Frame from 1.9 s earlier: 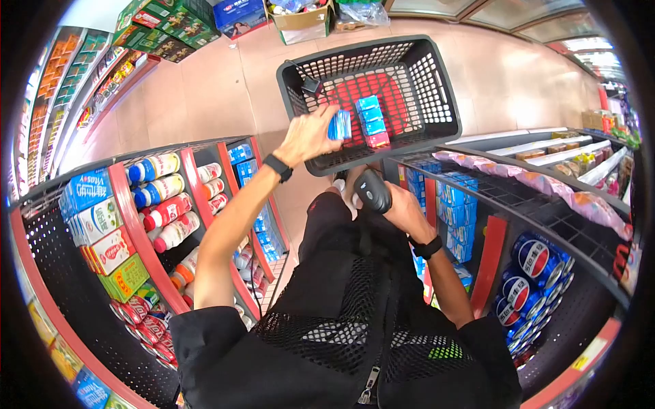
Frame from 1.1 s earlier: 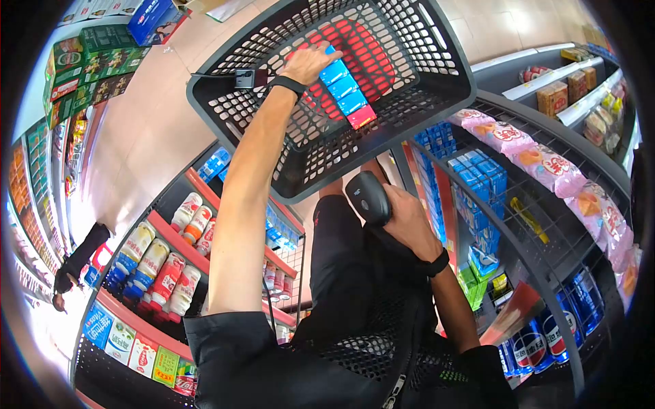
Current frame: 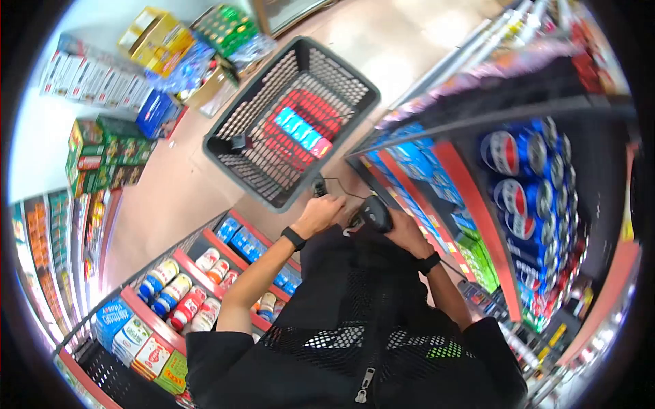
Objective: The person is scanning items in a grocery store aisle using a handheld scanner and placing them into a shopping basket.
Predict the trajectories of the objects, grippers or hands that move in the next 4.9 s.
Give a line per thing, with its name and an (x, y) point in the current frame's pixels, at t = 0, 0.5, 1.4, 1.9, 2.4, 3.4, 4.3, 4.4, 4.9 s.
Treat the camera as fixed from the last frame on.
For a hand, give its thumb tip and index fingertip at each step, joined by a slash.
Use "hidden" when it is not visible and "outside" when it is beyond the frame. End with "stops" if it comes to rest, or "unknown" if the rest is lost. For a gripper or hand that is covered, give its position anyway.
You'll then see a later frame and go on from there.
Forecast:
black handheld barcode scanner: (376, 214) (419, 265) (433, 273) (426, 267) (388, 253) (336, 198) (340, 196) stops
small blue box: hidden (443, 185) (452, 201) (420, 236) (356, 218) (313, 158) stops
left hand: (345, 208)/(340, 204) (441, 211)/(458, 204) (447, 208)/(465, 194) (424, 243)/(409, 217) (356, 231)/(339, 198) (309, 165)/(319, 158) (308, 167)/(315, 163) (307, 167)/(317, 159) (308, 163)/(317, 156)
right hand: (378, 229)/(382, 211) (415, 278)/(423, 266) (428, 289)/(439, 273) (424, 280)/(429, 266) (393, 266)/(394, 255) (344, 205)/(338, 193) (351, 203)/(345, 192) stops

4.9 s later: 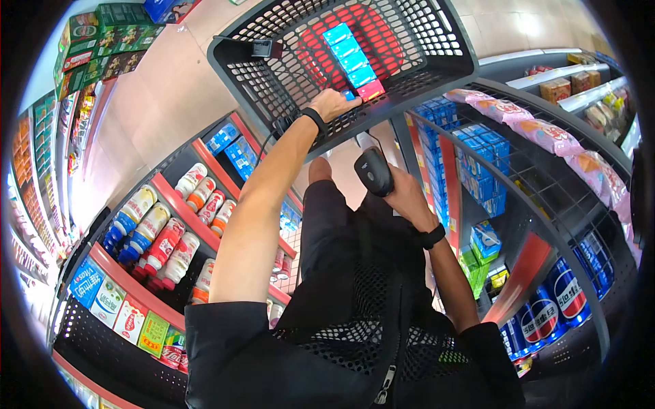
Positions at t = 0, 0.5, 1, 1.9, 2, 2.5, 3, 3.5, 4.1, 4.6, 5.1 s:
black handheld barcode scanner: (374, 171) (373, 192) (424, 231) (449, 271) (447, 267) (427, 249) (380, 236) (373, 189) (380, 172) stops
small blue box: hidden hidden hidden (474, 210) (475, 215) (438, 228) (335, 156) (321, 93) (335, 86) stops
left hand: (342, 103)/(356, 98) (333, 113)/(339, 105) (432, 219)/(435, 215) (475, 210)/(489, 208) (473, 216)/(490, 211) (437, 243)/(436, 203) (311, 166)/(348, 145) (315, 95)/(329, 90) (331, 90)/(339, 86) (332, 86)/(344, 79) (327, 91)/(345, 82)
right hand: (381, 187)/(381, 167) (376, 210)/(383, 188) (414, 245)/(437, 224) (439, 281)/(453, 267) (436, 277)/(450, 263) (417, 261)/(430, 246) (380, 248)/(387, 233) (378, 200)/(379, 182) (385, 187)/(387, 167) stops

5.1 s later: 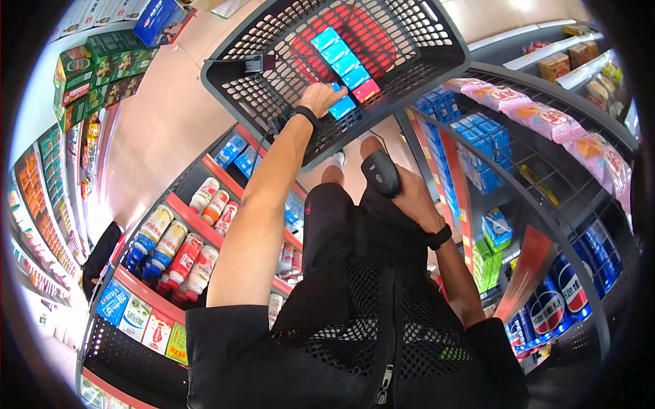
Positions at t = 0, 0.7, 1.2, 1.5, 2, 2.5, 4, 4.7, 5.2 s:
black handheld barcode scanner: (381, 174) (407, 226) (448, 246) (459, 247) (466, 252) (462, 257) (365, 202) (354, 154) (353, 153)
small blue box: hidden hidden (478, 170) (478, 170) (483, 200) (485, 227) (309, 98) (323, 79) (325, 78)
left hand: (326, 98)/(342, 88) (407, 193)/(402, 186) (466, 179)/(490, 172) (470, 175)/(497, 174) (487, 203)/(493, 193) (486, 237)/(496, 218) (296, 105)/(313, 87) (308, 89)/(332, 75) (322, 82)/(332, 76)
right hand: (387, 189)/(388, 168) (401, 239)/(412, 221) (439, 258)/(453, 246) (450, 259)/(459, 251) (454, 263)/(469, 251) (453, 266)/(464, 256) (367, 218)/(370, 196) (356, 168)/(360, 148) (355, 165)/(360, 147)

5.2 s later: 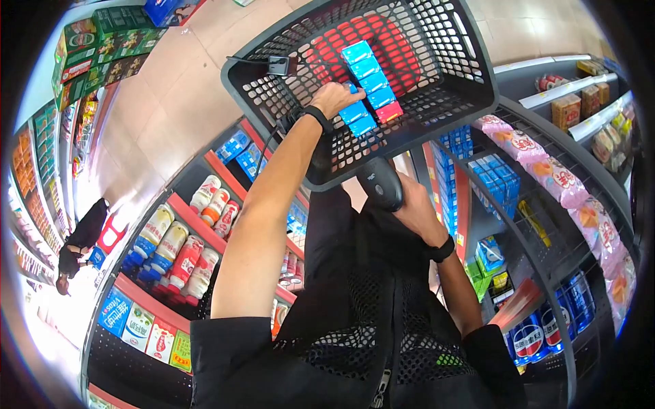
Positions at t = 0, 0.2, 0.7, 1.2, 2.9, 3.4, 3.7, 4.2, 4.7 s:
black handheld barcode scanner: (380, 184) (380, 185) (374, 200) (395, 244) (445, 297) (444, 297) (432, 302) (428, 300) (414, 270)
small blue box: (350, 93) (350, 93) (342, 105) stops
small blue box: hidden hidden hidden hidden hidden (454, 270) (425, 280) (406, 282) (343, 175)
left hand: (346, 97)/(357, 91) (344, 96)/(356, 92) (339, 110)/(347, 102) (372, 200)/(377, 195) (481, 220)/(494, 213) (461, 276)/(455, 251) (433, 287)/(414, 264) (413, 290)/(389, 266) (340, 183)/(335, 151)
right hand: (380, 196)/(387, 179) (382, 197)/(387, 179) (380, 215)/(383, 191) (392, 257)/(400, 240) (436, 304)/(449, 296) (438, 304)/(448, 294) (430, 308)/(436, 301) (427, 305)/(431, 298) (413, 279)/(418, 269)

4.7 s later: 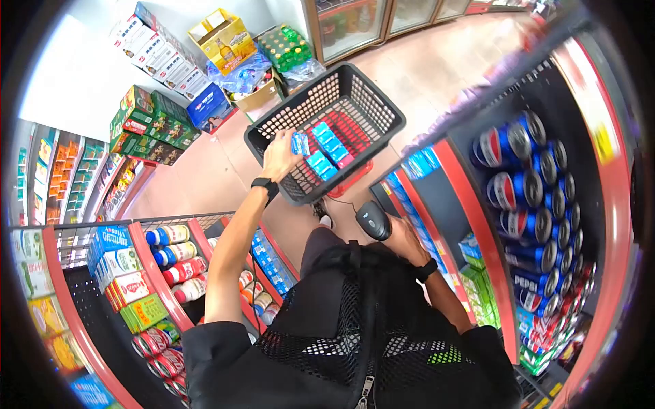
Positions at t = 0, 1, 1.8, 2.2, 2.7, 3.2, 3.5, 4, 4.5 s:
black handheld barcode scanner: (374, 221) (333, 162) (310, 162) (312, 183) (405, 246) (430, 271) (428, 270) (404, 259) (337, 226)
small blue box: (418, 165) (418, 165) (418, 165) (418, 165) (418, 165) (418, 165) (411, 158) (373, 215) (299, 201)
left hand: (300, 153)/(294, 130) (307, 142)/(315, 126) (311, 154)/(308, 157) (305, 171)/(302, 171) (384, 207)/(388, 197) (406, 182)/(424, 160) (414, 172)/(427, 162) (364, 203)/(352, 214) (283, 194)/(287, 204)
right hand: (377, 233)/(377, 220) (332, 168)/(335, 157) (312, 170)/(314, 158) (316, 192)/(316, 179) (405, 259)/(409, 242) (428, 283)/(435, 269) (425, 282)/(432, 269) (407, 268)/(408, 254) (344, 233)/(341, 220)

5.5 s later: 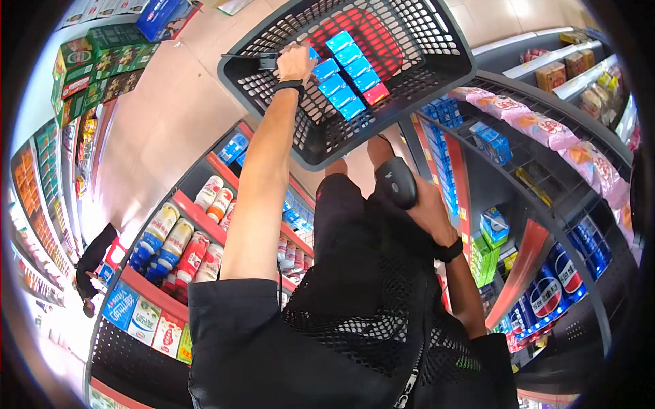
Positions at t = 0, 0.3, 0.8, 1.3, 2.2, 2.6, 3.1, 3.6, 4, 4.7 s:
black handheld barcode scanner: (396, 183) (403, 176) (406, 192) (394, 218) (449, 264) (461, 262) (440, 262) (415, 244) (392, 213) (368, 178)
small blue box: (491, 143) (491, 143) (491, 143) (491, 143) (482, 188) (476, 207) (437, 220) (329, 138) (299, 82) (295, 68)
left hand: (316, 61)/(308, 45) (327, 57)/(319, 42) (325, 53)/(320, 41) (386, 172)/(382, 164) (488, 182)/(495, 168) (493, 218)/(494, 197) (451, 237)/(448, 215) (332, 158)/(337, 136) (293, 83)/(291, 70) (298, 68)/(294, 55)
right hand: (397, 197)/(402, 174) (406, 189)/(410, 168) (408, 207)/(414, 185) (397, 233)/(402, 217) (445, 274)/(455, 263) (456, 269)/(466, 260) (439, 270)/(443, 260) (415, 252)/(420, 242) (394, 227)/(400, 207) (370, 192)/(376, 172)

